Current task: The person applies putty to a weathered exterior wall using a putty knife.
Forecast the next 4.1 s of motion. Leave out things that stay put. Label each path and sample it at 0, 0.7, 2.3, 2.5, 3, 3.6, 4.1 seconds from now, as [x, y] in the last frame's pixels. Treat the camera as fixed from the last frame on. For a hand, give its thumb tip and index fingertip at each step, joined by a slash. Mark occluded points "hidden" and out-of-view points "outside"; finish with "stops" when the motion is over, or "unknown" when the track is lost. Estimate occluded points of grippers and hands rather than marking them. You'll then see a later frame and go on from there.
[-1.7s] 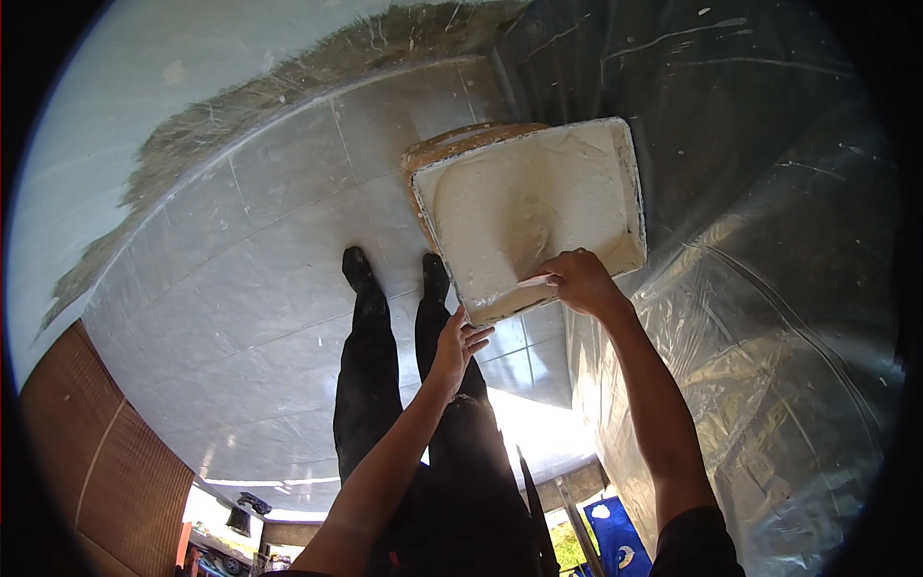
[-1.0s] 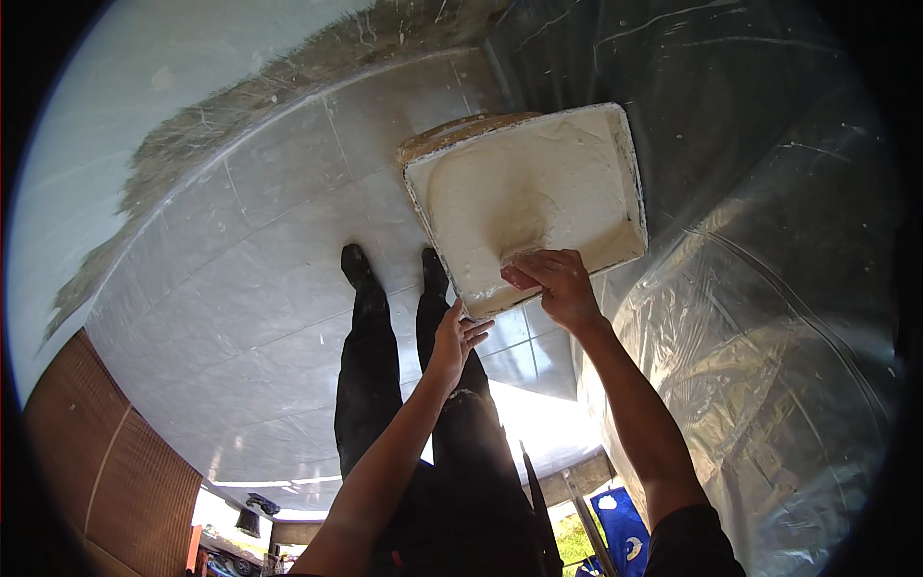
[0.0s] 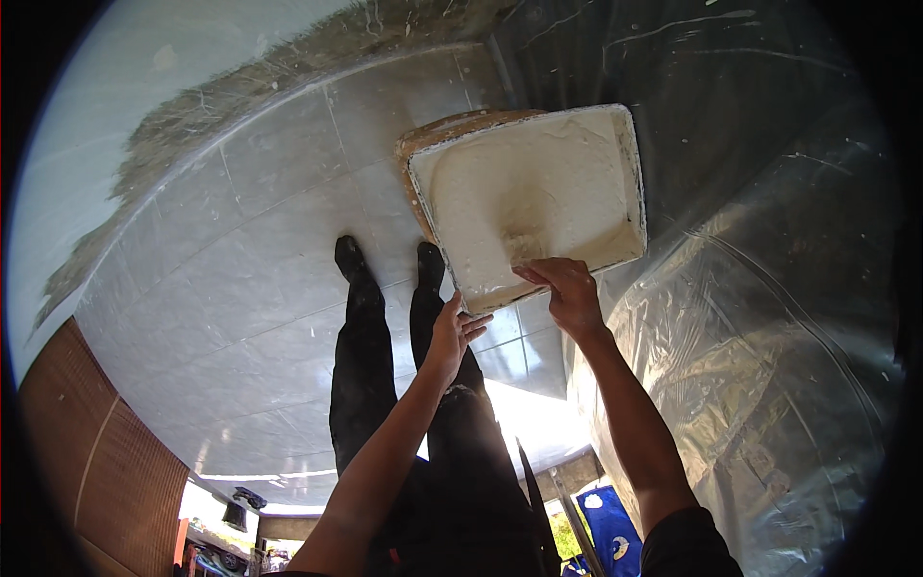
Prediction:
red plastic putty scraper: [529, 265] [512, 217] [471, 172] [516, 167] [529, 190] [547, 199] [535, 171]
right hand: [544, 283]/[523, 266] [533, 245]/[512, 217] [493, 199]/[466, 178] [533, 188]/[508, 166] [550, 217]/[540, 186] [546, 222]/[542, 196] [546, 188]/[540, 162]

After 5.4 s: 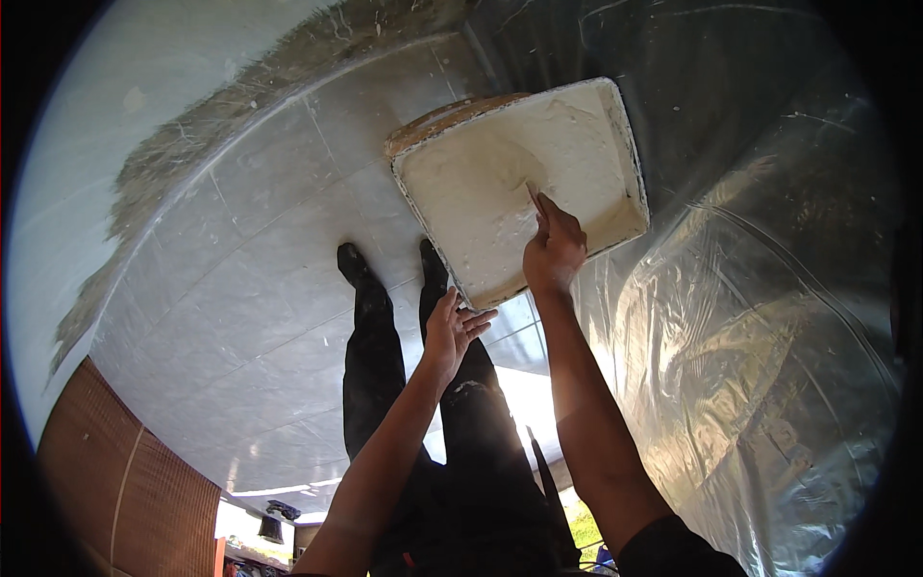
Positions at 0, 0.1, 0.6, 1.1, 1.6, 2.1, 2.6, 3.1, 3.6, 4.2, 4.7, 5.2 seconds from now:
red plastic putty scraper: [537, 202] [506, 208] [549, 228] [566, 221] [531, 179] [520, 143] [516, 149] [591, 195] [564, 249] [571, 256] [568, 279] [559, 295]
right hand: [536, 227]/[536, 198] [517, 225]/[511, 202] [550, 243]/[551, 221] [568, 237]/[573, 217] [538, 189]/[534, 170] [540, 152]/[524, 134] [536, 161]/[522, 139] [580, 204]/[577, 191] [573, 259]/[569, 242] [578, 278]/[578, 256] [571, 293]/[568, 280] [563, 306]/[562, 294]

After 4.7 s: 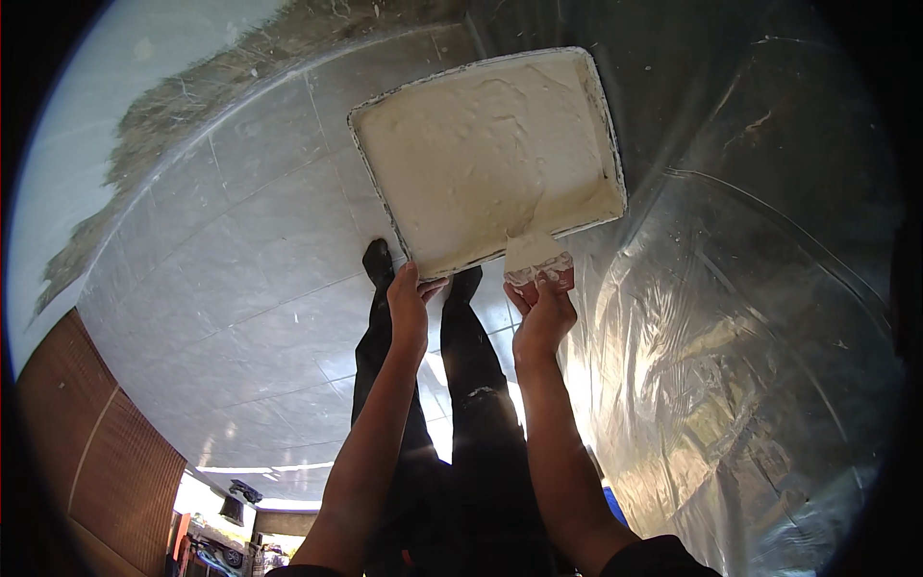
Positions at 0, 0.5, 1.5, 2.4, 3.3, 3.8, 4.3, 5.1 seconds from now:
red plastic putty scraper: [538, 264] [527, 280] [521, 257] [539, 240] [512, 263] [513, 274] [494, 280] [533, 262]
right hand: [539, 278]/[539, 266] [529, 292]/[532, 281] [526, 274]/[525, 258] [548, 265]/[544, 239] [524, 285]/[506, 262] [522, 297]/[506, 274] [507, 305]/[491, 281] [541, 279]/[536, 257]

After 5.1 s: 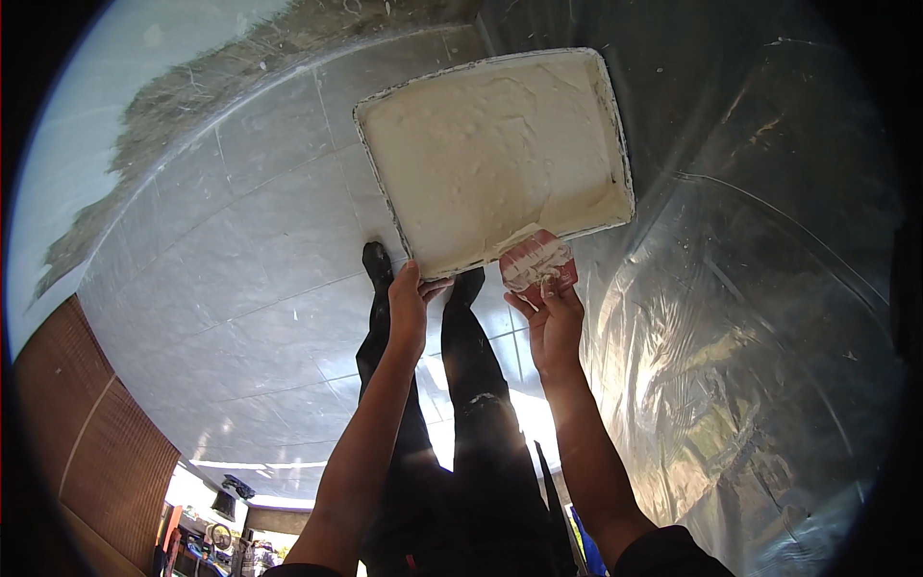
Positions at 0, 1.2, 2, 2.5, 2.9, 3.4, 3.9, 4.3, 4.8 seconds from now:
right hand: [544, 283]/[540, 260] outside unknown

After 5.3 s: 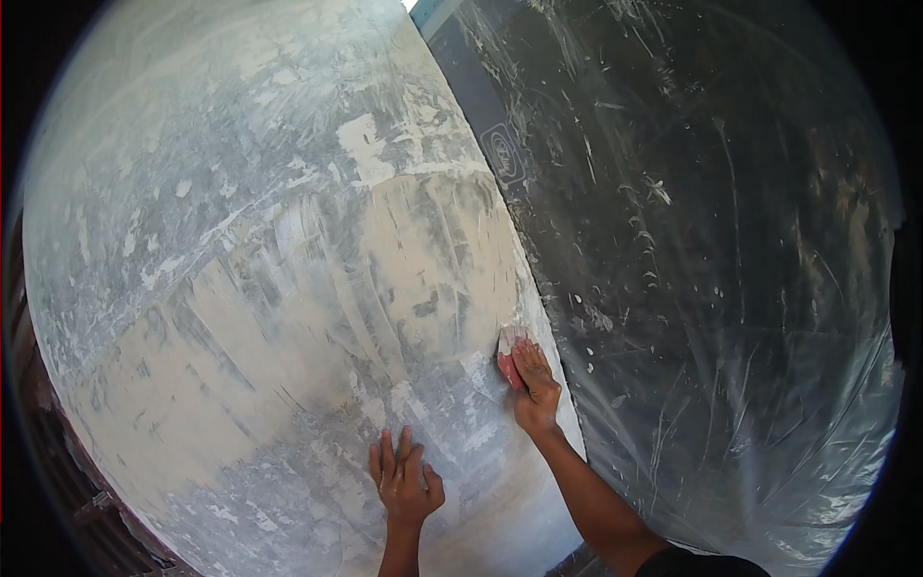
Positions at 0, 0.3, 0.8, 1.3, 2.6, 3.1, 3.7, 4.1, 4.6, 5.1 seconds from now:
red plastic putty scraper: [513, 356] [509, 291] [516, 298] [514, 386] [516, 308] [504, 399] [493, 418] [483, 396] [517, 302] [513, 336]
right hand: [526, 376]/[517, 344] [524, 319]/[513, 282] [530, 328]/[518, 288] [526, 407]/[515, 379] [531, 342]/[516, 311] [519, 417]/[506, 391] [510, 437]/[493, 412] [498, 417]/[480, 392] [528, 328]/[516, 294] [524, 358]/[516, 324]

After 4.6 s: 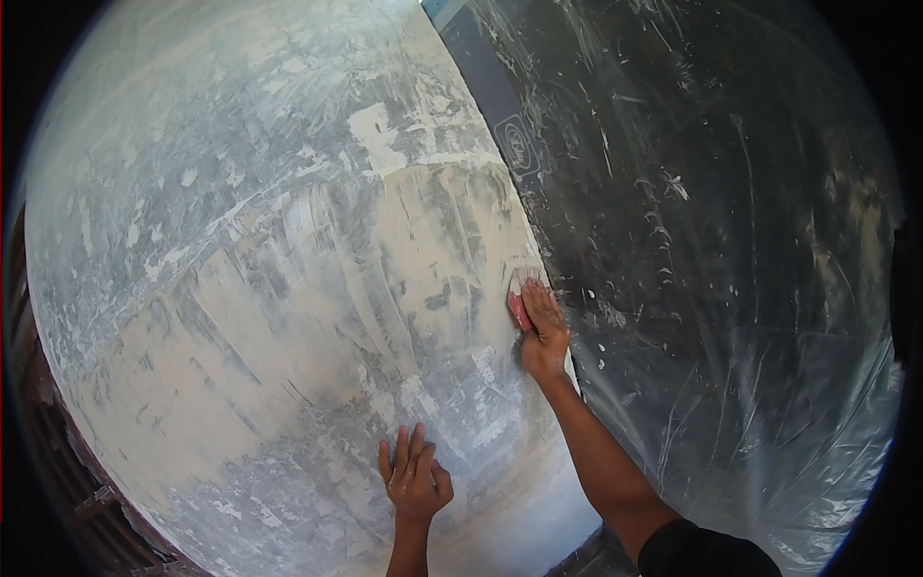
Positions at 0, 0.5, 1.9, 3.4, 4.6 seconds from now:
red plastic putty scraper: [524, 297] [521, 331] [593, 560] outside outside
left hand: [429, 464]/[432, 451] [425, 464]/[428, 452] outside/[511, 568] outside outside
right hand: [535, 323]/[523, 288] [531, 353]/[524, 319] [598, 568]/[599, 552] outside outside

